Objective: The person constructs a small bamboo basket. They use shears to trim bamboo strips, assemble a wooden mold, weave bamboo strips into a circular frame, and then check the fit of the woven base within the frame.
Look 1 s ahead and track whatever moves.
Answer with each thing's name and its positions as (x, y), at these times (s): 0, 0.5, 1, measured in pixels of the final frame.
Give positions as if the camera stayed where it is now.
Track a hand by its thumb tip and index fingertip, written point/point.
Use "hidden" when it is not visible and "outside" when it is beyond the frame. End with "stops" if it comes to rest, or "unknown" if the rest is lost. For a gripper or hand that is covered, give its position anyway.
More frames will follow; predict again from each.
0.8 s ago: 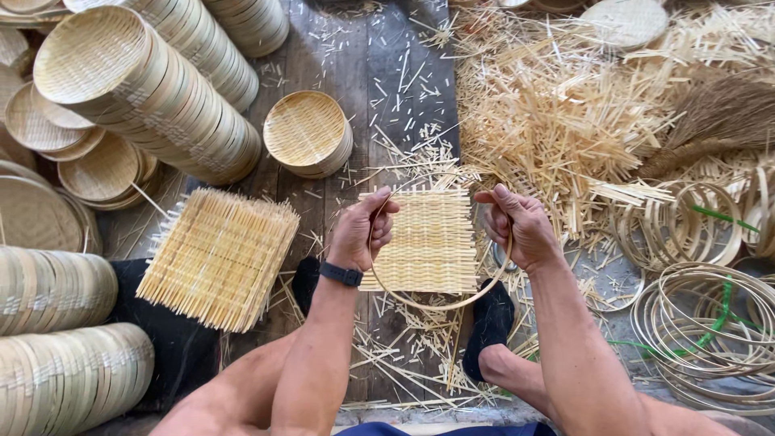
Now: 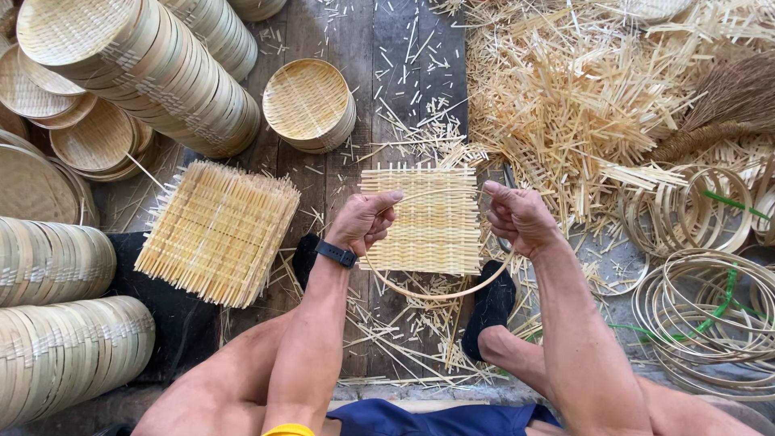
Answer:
thin bamboo hoop: (438, 240) (438, 222) (419, 204)
left hand: (396, 194)/(387, 213) (369, 184)/(382, 200) (359, 192)/(361, 191)
right hand: (491, 184)/(506, 212) (516, 175)/(515, 204) (469, 195)/(471, 190)

